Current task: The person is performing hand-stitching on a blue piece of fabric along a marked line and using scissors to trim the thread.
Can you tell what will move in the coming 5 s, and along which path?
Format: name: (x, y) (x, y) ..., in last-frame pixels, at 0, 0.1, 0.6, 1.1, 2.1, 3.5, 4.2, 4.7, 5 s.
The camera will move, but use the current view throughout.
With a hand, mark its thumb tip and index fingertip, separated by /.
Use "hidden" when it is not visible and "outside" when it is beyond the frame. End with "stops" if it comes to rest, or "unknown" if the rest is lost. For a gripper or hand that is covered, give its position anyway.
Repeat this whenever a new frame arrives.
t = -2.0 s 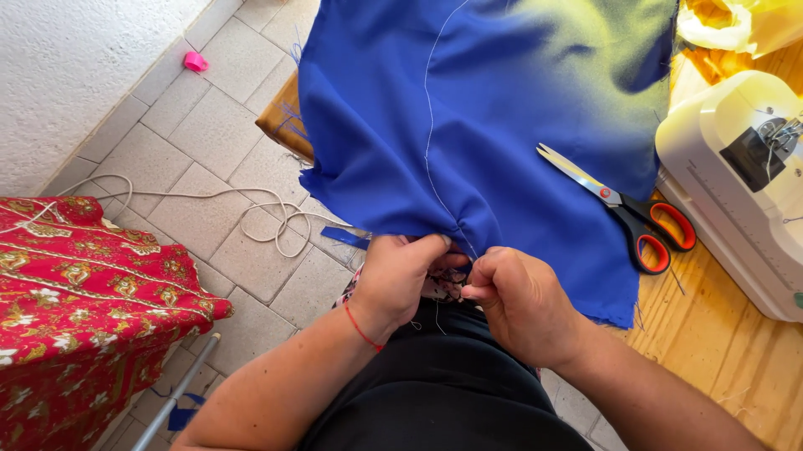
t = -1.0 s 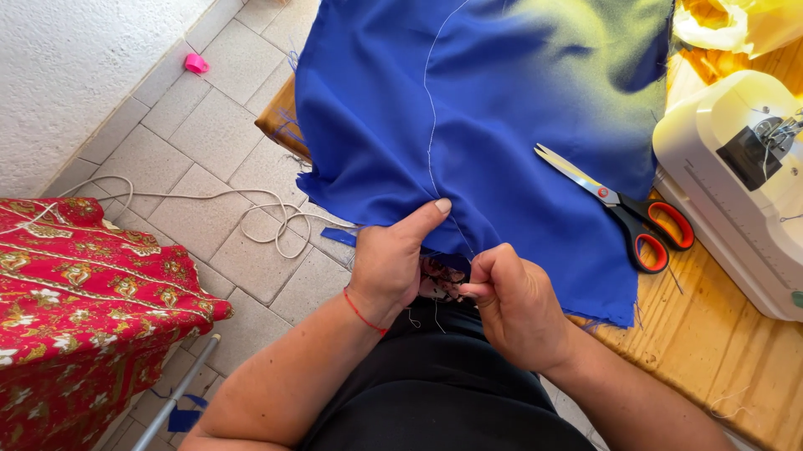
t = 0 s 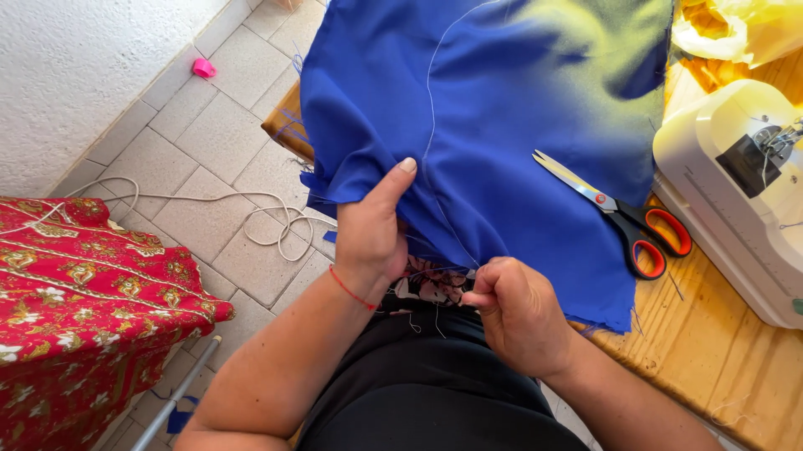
blue fabric piece: (487, 138) (487, 135) (481, 138) (483, 136) (484, 138) (485, 137) (469, 150) stops
short white thread: (462, 246) (464, 243) (457, 237) (472, 263) (463, 245) (463, 242) (454, 258) (459, 264) (455, 253)
left hand: (413, 162)/(389, 126) (433, 189)/(437, 182) (472, 247)/(460, 267) (466, 235)/(452, 252) (411, 171)/(398, 146) (444, 187)/(418, 153) (441, 231)/(439, 224) (443, 227)/(444, 226) (444, 227)/(440, 236)
right hand: (471, 290)/(484, 293) (477, 284)/(490, 289) (469, 296)/(482, 300) (472, 300)/(484, 300) (482, 291)/(494, 296) (472, 300)/(484, 306) (457, 291)/(494, 291) (489, 270)/(482, 268) (434, 283)/(459, 280)

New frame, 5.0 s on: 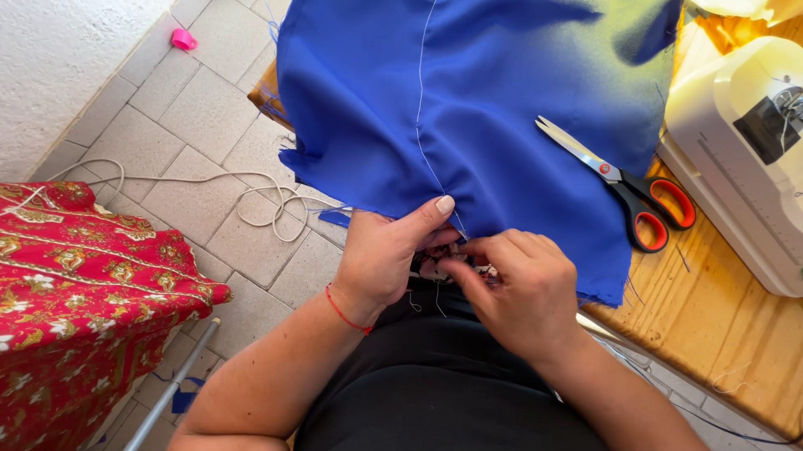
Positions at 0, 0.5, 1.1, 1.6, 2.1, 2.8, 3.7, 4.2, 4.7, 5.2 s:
blue fabric piece: (474, 119) (477, 117) (478, 113) (479, 103) (479, 103) (483, 99) (487, 104) stops
short white thread: (462, 229) (464, 234) (482, 223) (446, 210) (445, 210) (445, 197) (453, 205) (461, 227) (451, 217) (454, 211)
left hand: (450, 202)/(446, 213) (456, 205)/(450, 194) (457, 203)/(451, 193) (453, 205)/(450, 205) (427, 155)/(394, 120) (465, 210)/(448, 251) (468, 220)/(467, 242) (462, 205)/(444, 225) (404, 148)/(379, 116) (473, 228)/(460, 237)
right hand: (440, 261)/(466, 257) (460, 263)/(482, 260) (503, 225)/(504, 231) (461, 229)/(462, 244) (463, 238)/(460, 255) (469, 256)/(463, 264) (500, 263)/(496, 266) (490, 262)/(485, 265) (490, 266)/(486, 278) (490, 273)/(489, 280)

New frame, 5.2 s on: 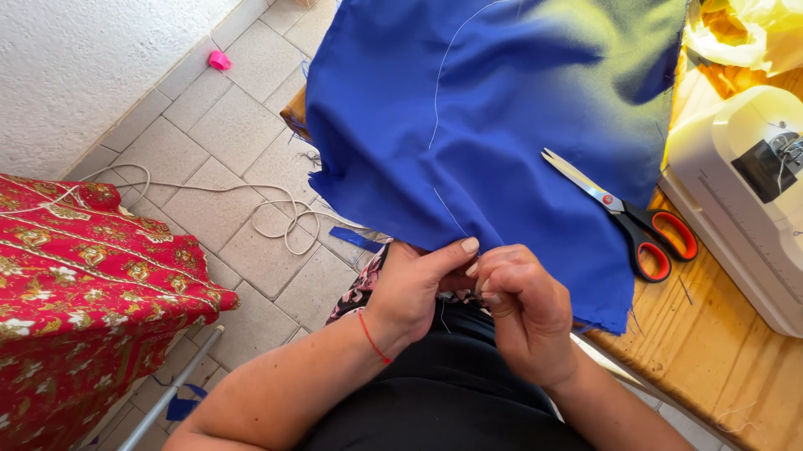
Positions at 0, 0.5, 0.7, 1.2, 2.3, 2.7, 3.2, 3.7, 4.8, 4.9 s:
blue fabric piece: (494, 134) (494, 134) (492, 134) (479, 138) (490, 125) (485, 124) (495, 128) (497, 125) (493, 109) (491, 114)
short white thread: (460, 228) (466, 251) (469, 258) hidden hidden (564, 196) stops
left hand: (477, 245)/(465, 253) (456, 217)/(447, 224) (434, 201)/(429, 196) (397, 171)/(367, 134) (400, 91)/(369, 0) (462, 92)/outside (474, 72)/outside outside (501, 14)/outside (487, 57)/(521, 10)
right hand: (492, 286)/(490, 293) (485, 297)/(482, 305) (489, 301)/(484, 311) (539, 351)/(542, 369) (479, 238)/(486, 163) (501, 60)/(523, 5) (508, 43)/outside (483, 68)/outside (445, 150)/(432, 82) (438, 191)/(417, 115)

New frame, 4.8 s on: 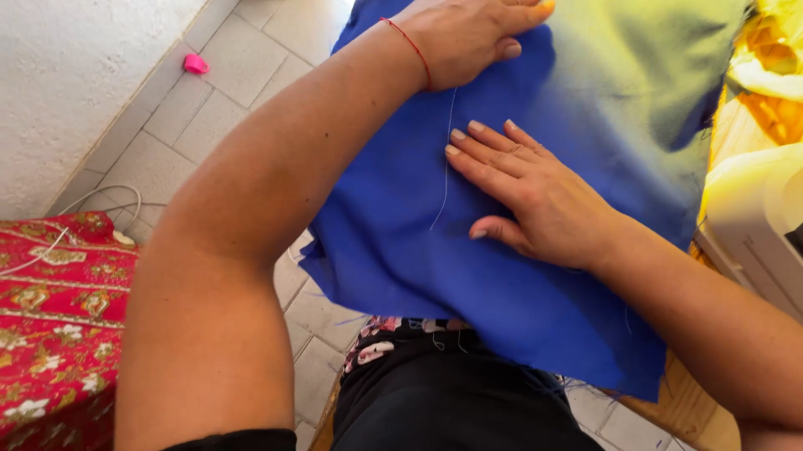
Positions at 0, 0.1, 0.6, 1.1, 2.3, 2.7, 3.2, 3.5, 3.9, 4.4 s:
blue fabric piece: (514, 169) (513, 173) (518, 170) (508, 180) (502, 204) (502, 205) (502, 202) (508, 200) (514, 212) (522, 219)
left hand: (518, 48)/(552, 8) (502, 96)/(540, 40) (508, 94)/(541, 36) (465, 153)/(507, 83) (400, 325)/(405, 295) (378, 325)/(379, 266) (394, 311)/(386, 312) (397, 334)/(389, 352) (429, 290)/(431, 303) (438, 284)/(429, 272)
right hand: (468, 236)/(447, 154) (461, 275)/(432, 187) (461, 297)/(431, 234) (458, 270)/(429, 237) (456, 193)/(447, 125) (463, 178)/(449, 122) (443, 199)/(435, 125) (479, 192)/(471, 143) (473, 408)/(481, 255) (502, 227)/(490, 223)

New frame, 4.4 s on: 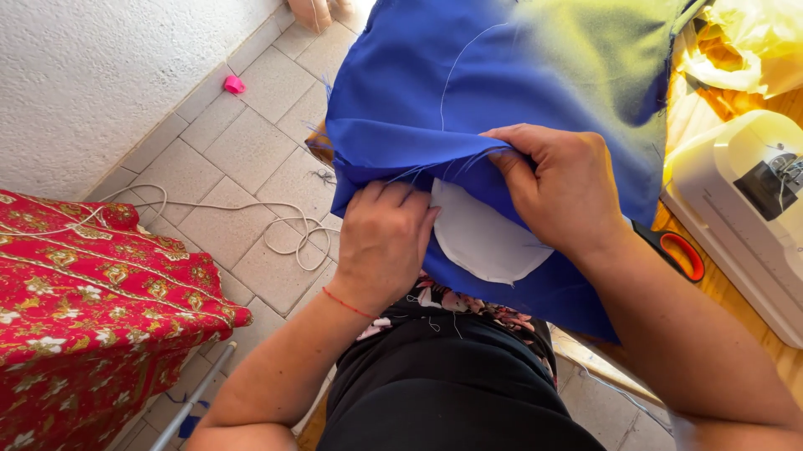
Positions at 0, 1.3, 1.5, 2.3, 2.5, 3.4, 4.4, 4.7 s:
left hand: (434, 208)/(428, 204) (403, 235)/(401, 223) (410, 240)/(410, 226) (426, 245)/(438, 230) (424, 245)/(438, 231) (499, 304)/(542, 292) (440, 234)/(448, 144) (434, 239)/(449, 156)
right hand: (487, 145)/(478, 143) (457, 172)/(446, 127) (470, 159)/(465, 108) (509, 42)/(511, 20) (500, 46)/outside (448, 118)/(458, 43) (466, 240)/(447, 182) (476, 225)/(461, 186)

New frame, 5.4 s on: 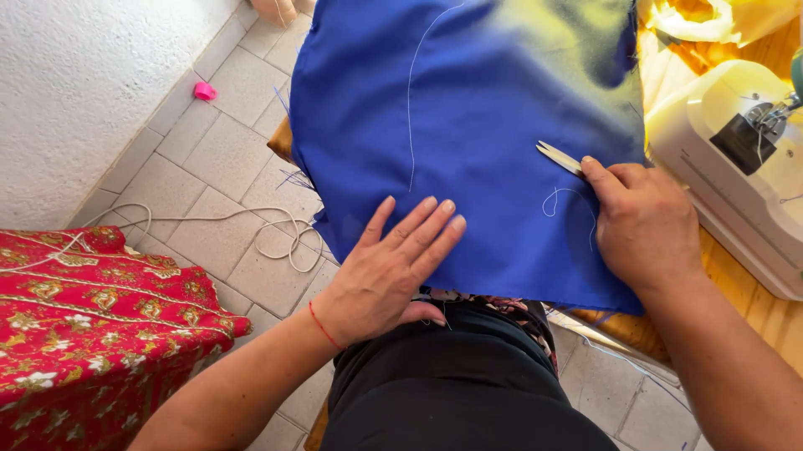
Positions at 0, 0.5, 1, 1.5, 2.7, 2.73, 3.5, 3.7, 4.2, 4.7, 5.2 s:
blue fabric piece: (467, 153) (473, 138) (473, 138) (468, 136) (479, 131) (477, 132) (464, 113) (465, 123) (463, 129) (474, 143) (478, 150)
scissors with black and red handles: (590, 174) (714, 268) (796, 368) hidden hidden hidden hidden hidden hidden hidden hidden
left hand: (449, 324)/(461, 225) (430, 245)/(422, 139) (413, 139)/(424, 86) (434, 81)/(413, 47) outside outside (428, 82)/(464, 38) (400, 140)/(431, 88) (396, 300)/(417, 248) (429, 105)/(410, 106) (421, 112)/(412, 114)
right hand: (607, 196)/(586, 164) (716, 306)/(724, 248) (647, 225)/(648, 169) (490, 80)/(520, 58) (458, 100)/(442, 92) (451, 103)/(432, 77) (434, 180)/(407, 137) (434, 187)/(406, 162) (444, 166)/(407, 173) (455, 137)/(462, 154) (460, 150)/(453, 146)

